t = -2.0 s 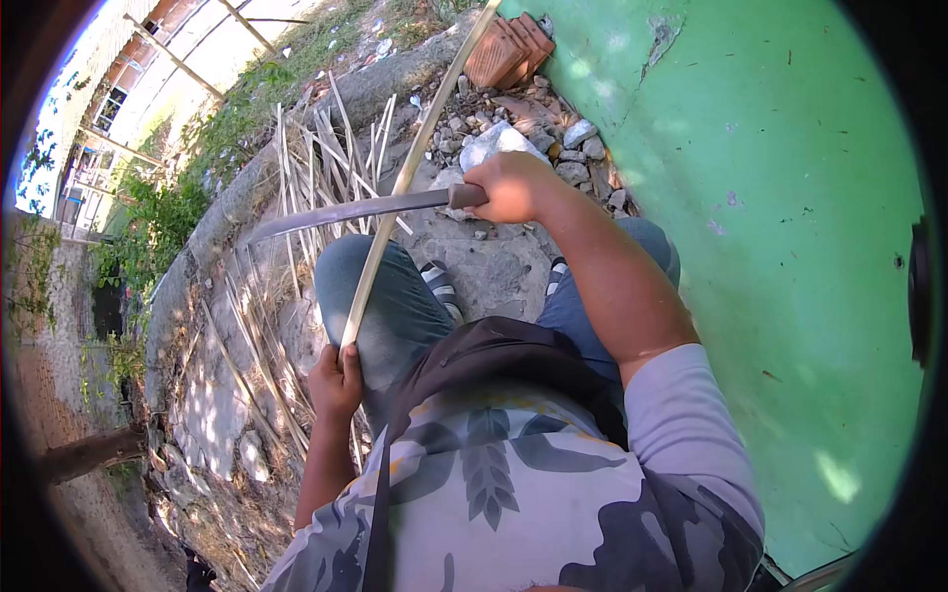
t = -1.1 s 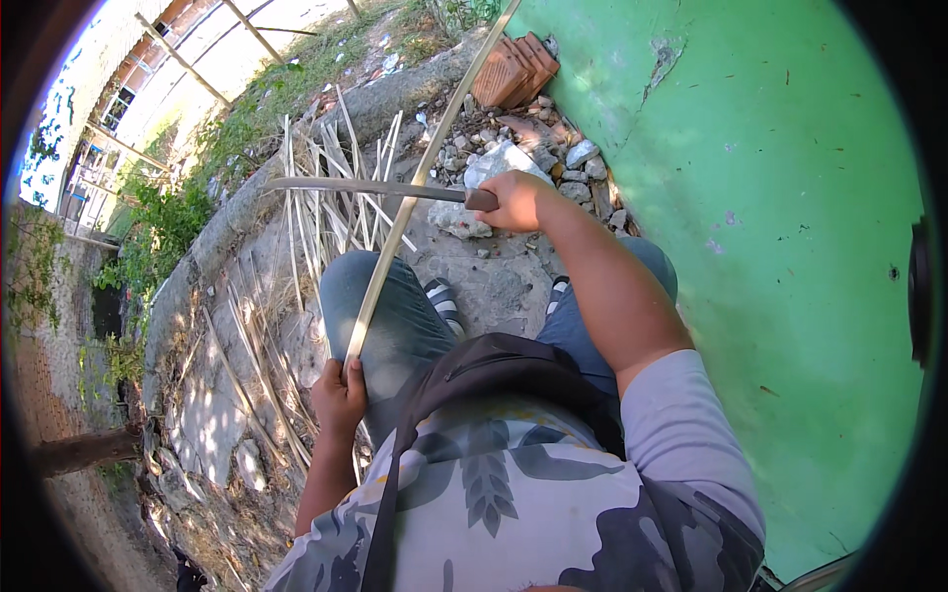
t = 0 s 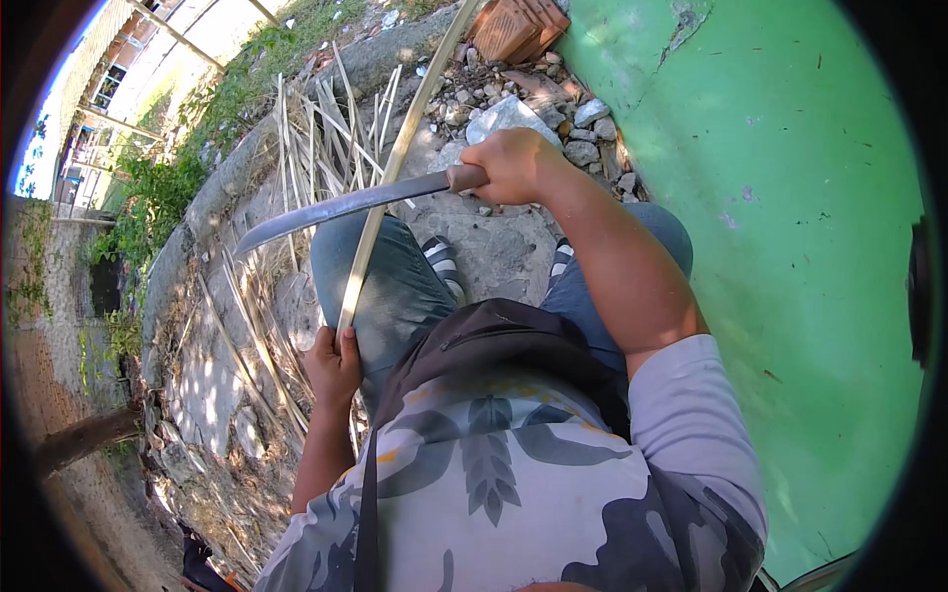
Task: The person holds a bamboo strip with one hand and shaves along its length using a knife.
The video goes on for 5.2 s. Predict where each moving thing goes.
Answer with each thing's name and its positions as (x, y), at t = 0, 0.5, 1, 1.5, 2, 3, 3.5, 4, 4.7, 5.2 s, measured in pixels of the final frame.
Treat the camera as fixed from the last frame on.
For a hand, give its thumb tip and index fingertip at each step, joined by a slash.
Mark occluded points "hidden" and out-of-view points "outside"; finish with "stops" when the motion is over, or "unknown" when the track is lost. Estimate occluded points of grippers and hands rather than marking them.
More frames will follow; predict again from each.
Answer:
long knife with wooden handle: (360, 200) (354, 206) (352, 188) (400, 110) (431, 77) (352, 227) (397, 108) (421, 78) (352, 241) (390, 139)
long pale bamboo strip: (396, 158) (390, 160) (393, 163) (401, 162) (413, 149) (404, 144) (417, 136) (424, 126) (417, 122) (437, 112)
left hand: (348, 326)/(337, 350) (350, 326)/(340, 351) (351, 325)/(338, 349) (353, 325)/(339, 351) (351, 326)/(340, 349) (351, 325)/(339, 348) (355, 326)/(345, 345) (359, 323)/(347, 341) (351, 326)/(343, 342) (368, 321)/(359, 333)
right hand: (476, 190)/(479, 175) (467, 196)/(474, 181) (475, 194)/(476, 179) (493, 164)/(498, 148) (498, 155)/(509, 143) (468, 213)/(467, 200) (493, 168)/(495, 157) (496, 151)/(501, 144) (477, 218)/(478, 201) (494, 177)/(509, 165)

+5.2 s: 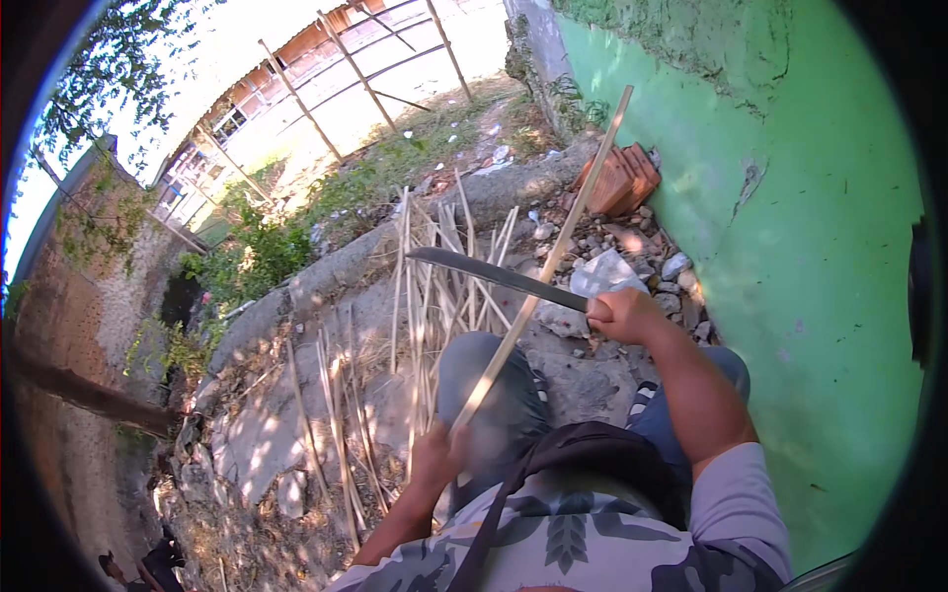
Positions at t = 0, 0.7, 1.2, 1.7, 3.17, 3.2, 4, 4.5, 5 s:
long knife with wooden handle: (511, 280) (534, 250) (516, 265) (495, 302) (530, 248) (526, 251) (500, 275) (523, 251) (481, 327)
long pale bamboo strip: (551, 263) (536, 283) (532, 292) (534, 276) (534, 267) (534, 264) (531, 252) (533, 268) (529, 260)
right hand: (590, 325)/(602, 315) (597, 309)/(599, 297) (587, 318)/(593, 310) (587, 332)/(588, 320) (589, 316)/(595, 308) (590, 317)/(596, 308) (580, 328)/(582, 317) (590, 315)/(594, 305) (580, 341)/(581, 332)

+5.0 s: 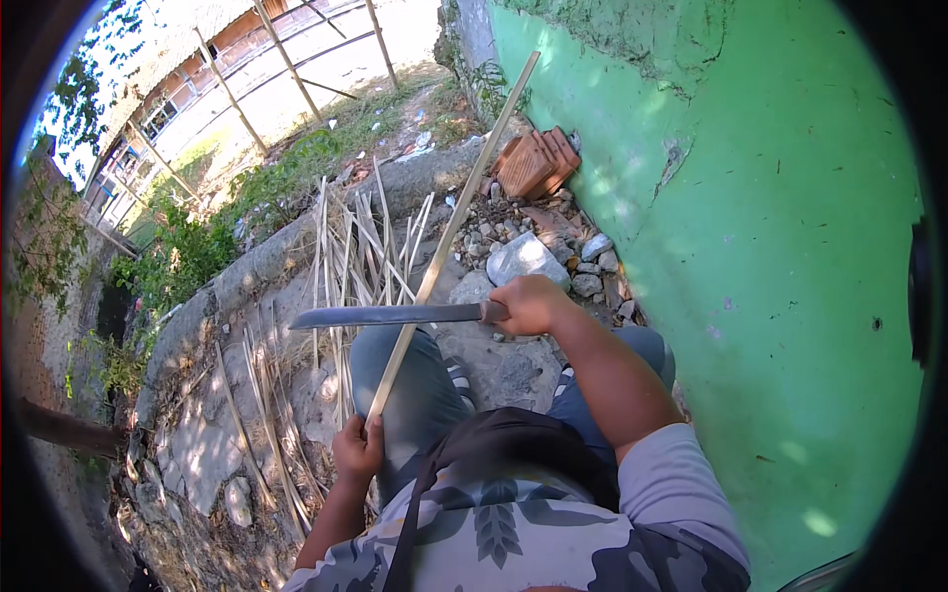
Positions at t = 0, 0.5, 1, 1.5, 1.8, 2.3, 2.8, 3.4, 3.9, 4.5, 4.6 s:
long knife with wooden handle: (398, 314) (407, 285) (437, 243) (415, 274) (431, 239) (423, 253) (395, 324) (411, 263) (418, 269) (423, 261) (422, 255)
right hand: (501, 323)/(502, 314) (500, 321)/(498, 311) (508, 301)/(513, 291) (511, 308)/(509, 303) (505, 306)/(511, 298) (507, 302)/(509, 295) (492, 327)/(496, 323) (494, 315)/(495, 309) (499, 311)/(504, 299) (511, 297)/(514, 290) (504, 307)/(507, 299)

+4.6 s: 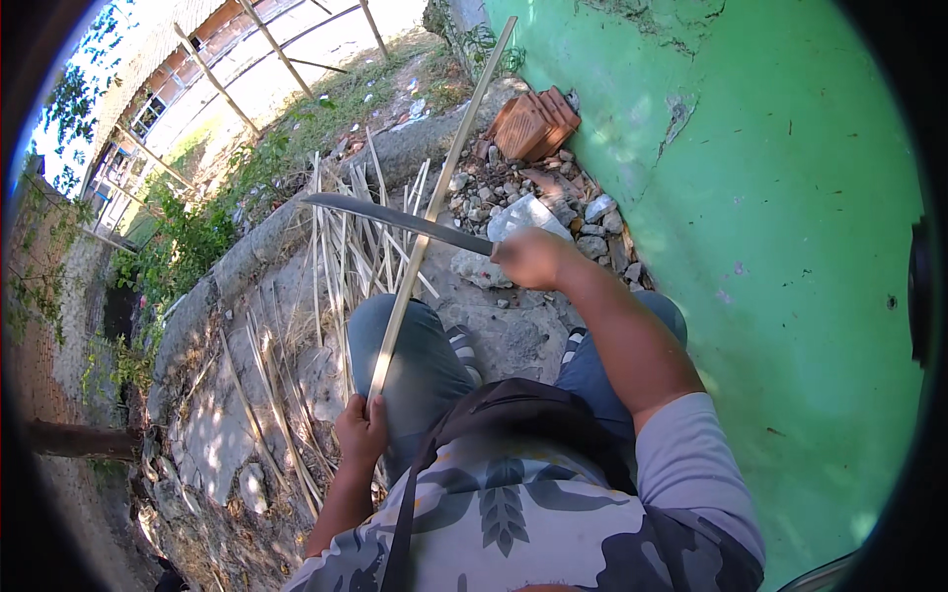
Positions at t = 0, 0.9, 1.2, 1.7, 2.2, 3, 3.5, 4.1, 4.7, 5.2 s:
long knife with wooden handle: (415, 223) (438, 206) (390, 290) (398, 253) (424, 205) (399, 237) (428, 206) (414, 230) (401, 256) (397, 250)
long pale bamboo strip: (431, 215) (437, 241) (422, 244) (421, 244) (430, 236) (422, 234) (434, 231) (432, 230) (429, 232) (423, 230)
right hand: (503, 272)/(506, 263) (515, 258)/(515, 253) (497, 297)/(490, 289) (493, 288)/(492, 278) (503, 265)/(510, 255) (493, 281)/(498, 272) (507, 263)/(516, 256) (502, 272)/(510, 264) (498, 282)/(503, 273) (490, 283)/(498, 274)

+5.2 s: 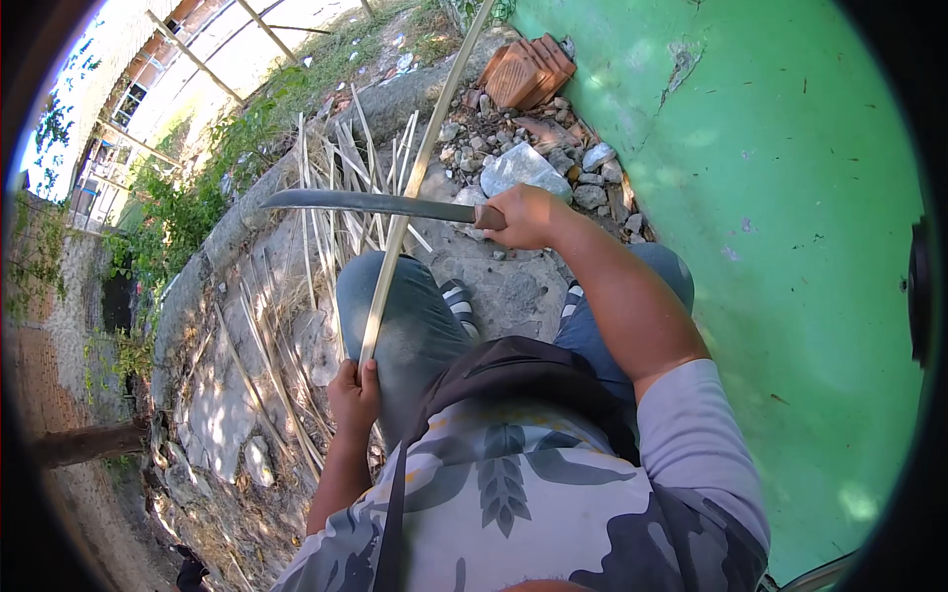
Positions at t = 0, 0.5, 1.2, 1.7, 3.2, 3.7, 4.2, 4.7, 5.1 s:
long knife with wooden handle: (385, 204) (386, 205) (385, 202) (386, 203) (397, 185) (394, 169) (413, 153) (399, 176) (378, 229)
long pale bamboo strip: (413, 182) (415, 186) (413, 188) (411, 190) (408, 212) (405, 216) (410, 208) (409, 200) (406, 196)
right hand: (486, 236)/(495, 226) (491, 235)/(496, 225) (489, 238)/(495, 225) (487, 239)/(495, 228) (489, 235)/(493, 225) (489, 226)/(494, 215) (501, 214)/(510, 204) (503, 218)/(509, 211) (489, 239)/(495, 230)

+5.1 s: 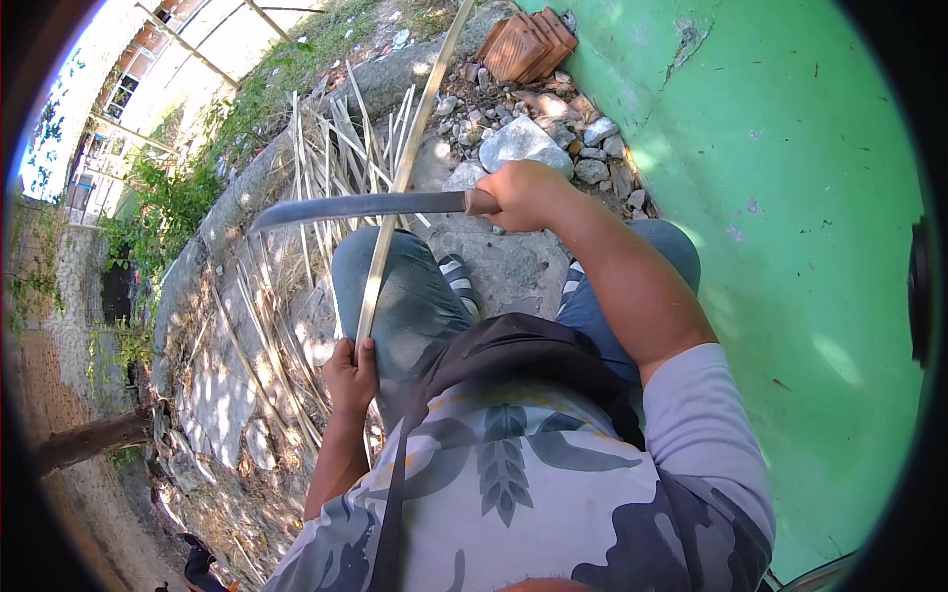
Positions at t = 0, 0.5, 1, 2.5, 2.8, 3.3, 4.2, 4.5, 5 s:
long knife with wooden handle: (373, 204) (379, 171) (431, 95) (398, 171) (409, 123) (415, 120) (381, 173) (382, 182) (380, 182)
right hand: (488, 213)/(495, 204) (492, 208)/(495, 195) (511, 175)/(516, 158) (503, 197)/(508, 184) (503, 184)/(507, 172) (507, 178)/(514, 167) (493, 207)/(500, 194) stops

